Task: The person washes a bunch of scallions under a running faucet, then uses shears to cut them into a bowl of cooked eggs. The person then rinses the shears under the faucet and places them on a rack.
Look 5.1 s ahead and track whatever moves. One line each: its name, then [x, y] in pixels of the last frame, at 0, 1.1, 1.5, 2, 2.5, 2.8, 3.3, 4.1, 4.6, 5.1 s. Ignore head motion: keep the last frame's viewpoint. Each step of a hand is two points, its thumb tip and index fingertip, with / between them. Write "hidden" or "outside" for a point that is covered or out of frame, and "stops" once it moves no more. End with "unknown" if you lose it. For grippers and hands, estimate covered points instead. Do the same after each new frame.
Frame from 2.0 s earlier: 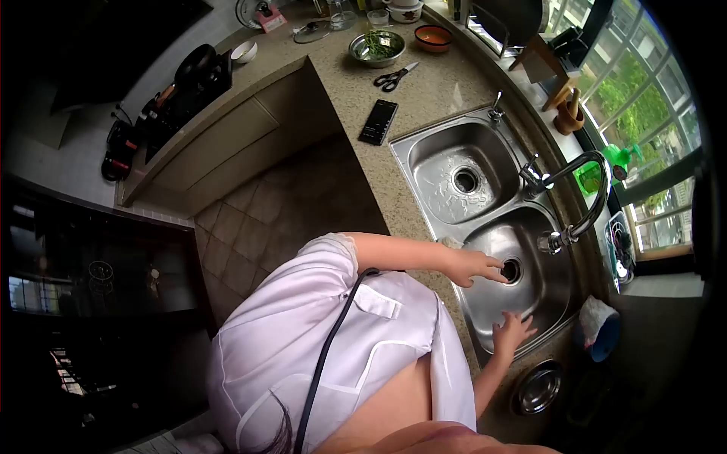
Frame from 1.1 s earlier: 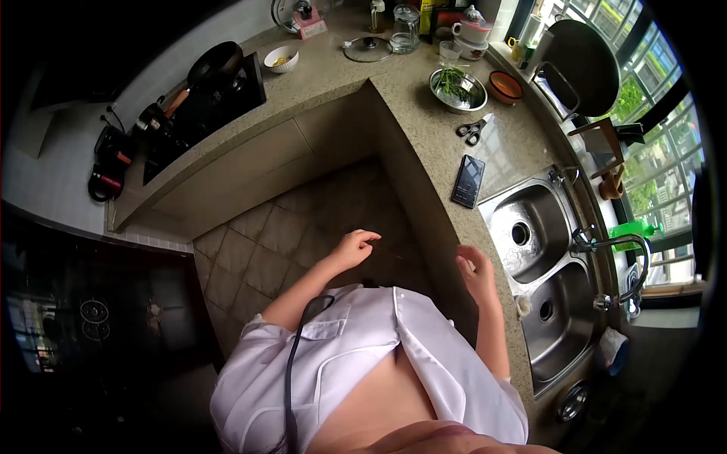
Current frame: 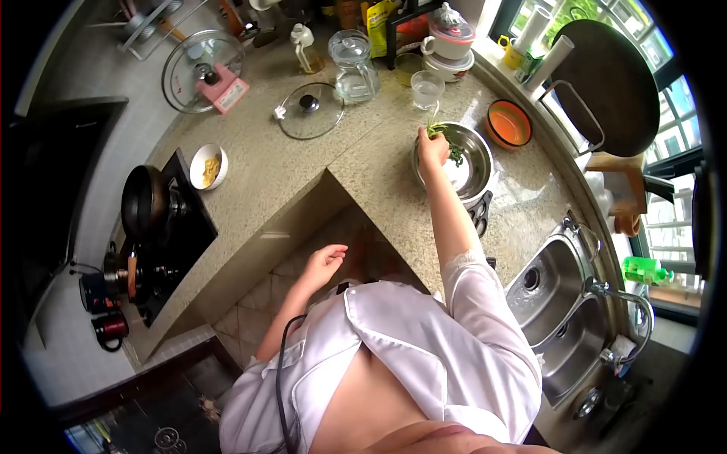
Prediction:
bunch of green scallions: [444, 141] [539, 191] [575, 312] [573, 393] [580, 383] [590, 370] [596, 355] [590, 342] stops
left hand: [340, 257]/[345, 248] [417, 189]/[426, 189] [482, 257]/[488, 258] [568, 383]/[574, 378] [591, 304]/[606, 293] [582, 274]/[595, 269] [607, 297]/[611, 285] [596, 321]/[599, 317] [588, 354]/[589, 353] [582, 346]/[581, 348]
right hand: [419, 129]/[430, 135] [573, 189]/[565, 188] [603, 332]/[597, 334] [592, 407]/[587, 411] [593, 394]/[590, 397] [600, 380]/[598, 382] [607, 359]/[604, 362] [604, 347]/[604, 345] stops

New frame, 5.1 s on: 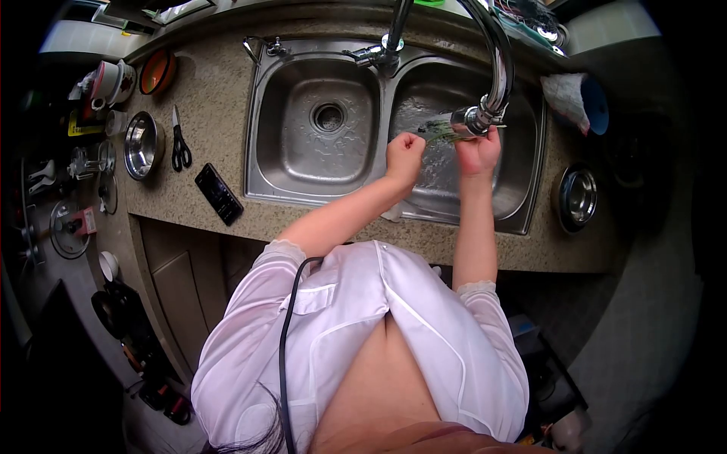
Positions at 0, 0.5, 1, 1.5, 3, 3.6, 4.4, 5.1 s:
bunch of green scallions: [446, 131] [473, 141] [471, 143] [478, 142] [451, 137] [455, 139] [482, 146] [474, 145]
left hand: [422, 142]/[423, 145] [420, 142]/[424, 148] [440, 154]/[440, 160] [416, 145]/[421, 149] [432, 122]/[432, 135] [425, 130]/[424, 138] [441, 118]/[445, 117] [449, 152]/[456, 147]
right hand: [488, 121]/[482, 113] [504, 123]/[502, 133] [503, 124]/[500, 133] [509, 127]/[505, 136] [481, 125]/[473, 117] [493, 124]/[483, 118] [515, 131]/[503, 134] [494, 125]/[473, 116]

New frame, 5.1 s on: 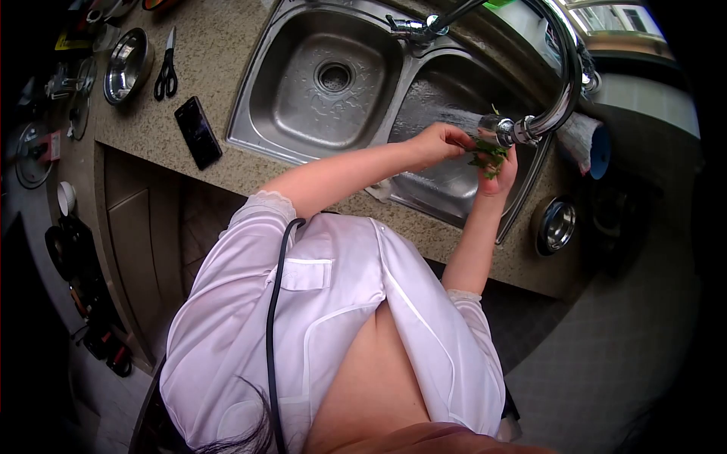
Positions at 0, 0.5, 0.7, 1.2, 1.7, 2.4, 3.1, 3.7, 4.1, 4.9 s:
bunch of green scallions: [490, 152] [486, 150] [484, 150] [483, 150] [484, 152] [467, 142] [455, 147] stops
left hand: [464, 151]/[472, 148] [451, 136]/[459, 134] [447, 133]/[456, 130] [455, 147]/[461, 144] [453, 146]/[451, 147] [432, 122]/[428, 124] [443, 124]/[449, 120] [422, 125]/[420, 116] [445, 139]/[436, 135] [463, 142]/[467, 137]
right hand: [513, 140]/[497, 125] [510, 140]/[497, 125] [507, 138]/[494, 124] [507, 138]/[492, 124] [507, 140]/[494, 126] [492, 134]/[482, 122] [474, 129]/[469, 124] [477, 134]/[474, 127] [461, 136]/[458, 134] [455, 147]/[450, 136]

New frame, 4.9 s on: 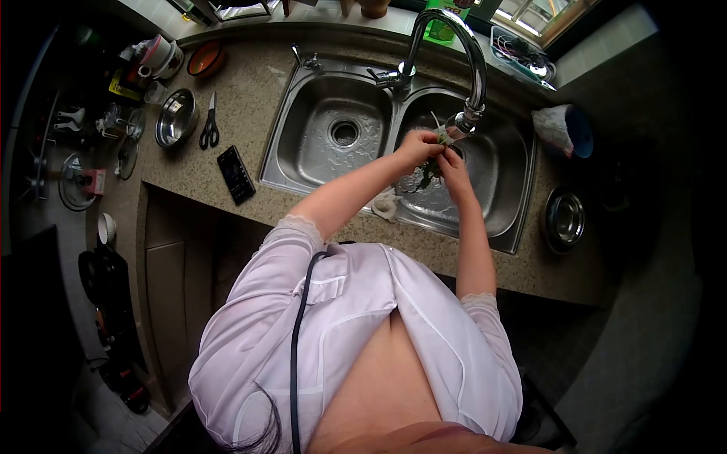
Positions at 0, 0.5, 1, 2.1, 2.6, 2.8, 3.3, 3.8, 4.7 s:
bunch of green scallions: [433, 153] [423, 151] [423, 152] [415, 149] [417, 156] [421, 151] [430, 150] [441, 120] [430, 112]
left hand: [442, 149]/[445, 145] [430, 141]/[434, 139] [429, 147]/[434, 145] [423, 142]/[427, 139] [426, 153]/[430, 153] [430, 141]/[433, 146] [445, 130]/[444, 136] [441, 104]/[442, 107] [424, 84]/[427, 89]
right hand: [437, 155]/[433, 149] [430, 153]/[427, 152] [426, 155]/[426, 158] [430, 150]/[432, 151] [436, 136]/[428, 134] [440, 136]/[433, 131] [467, 144]/[464, 136] [454, 137]/[451, 130] [447, 155]/[449, 149]

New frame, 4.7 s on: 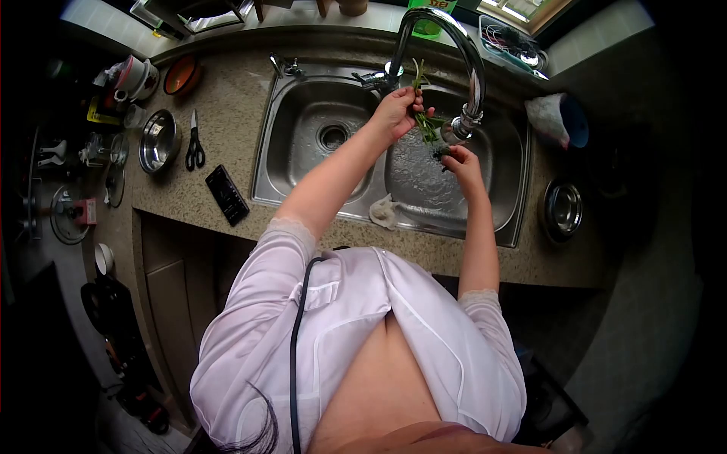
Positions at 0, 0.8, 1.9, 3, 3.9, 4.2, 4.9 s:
bunch of green scallions: [423, 116] [397, 127] [361, 90] [375, 144] [360, 218] [329, 251] [320, 231]
left hand: [415, 88]/[419, 93] [382, 99]/[388, 101] [349, 68]/[351, 71] [367, 109]/[376, 113] [351, 189]/[360, 192] [314, 219]/[324, 222] [305, 200]/[315, 203]
right hand: [443, 158]/[444, 151] [450, 134]/[443, 128] [452, 203]/[453, 197] [441, 312]/[440, 311] [427, 320]/[427, 319] [413, 337]/[414, 336] [425, 332]/[426, 332]

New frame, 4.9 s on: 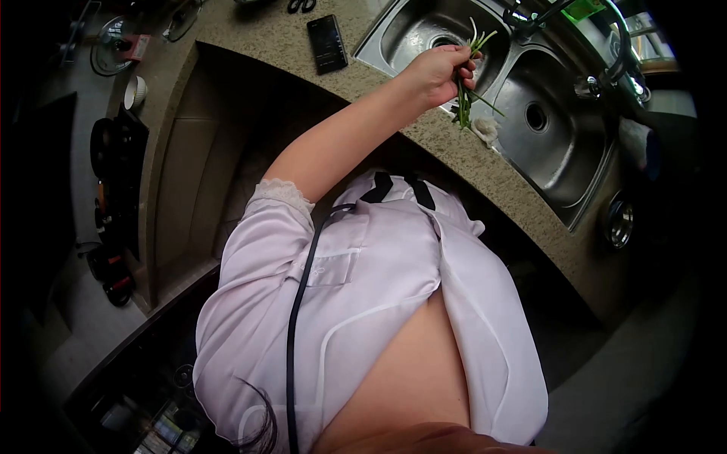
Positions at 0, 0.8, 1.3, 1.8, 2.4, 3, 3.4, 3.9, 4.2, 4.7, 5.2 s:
bunch of green scallions: [465, 86] [428, 96] [426, 77] [443, 73] [448, 49] [480, 23] [410, 11] [135, 91] [109, 156] [94, 158] [84, 136]
left hand: [467, 49]/[476, 57] [431, 65]/[439, 71] [426, 40]/[435, 45] [445, 32]/[456, 38] [457, 20]/[460, 23] [485, 18]/[487, 21] outside [123, 89]/[124, 88] [95, 161]/[95, 157] [86, 167]/[86, 163] [78, 140]/[79, 137]
right hand: [470, 273]/[469, 274] [349, 384]/[328, 373] [485, 444]/[466, 440] [535, 444]/[512, 448] [503, 120]/[493, 113] [469, 123]/[462, 120] [439, 135]/[435, 129] [282, 142]/[281, 137] [217, 144]/[216, 141] [154, 99]/[160, 99] [137, 92]/[142, 95]

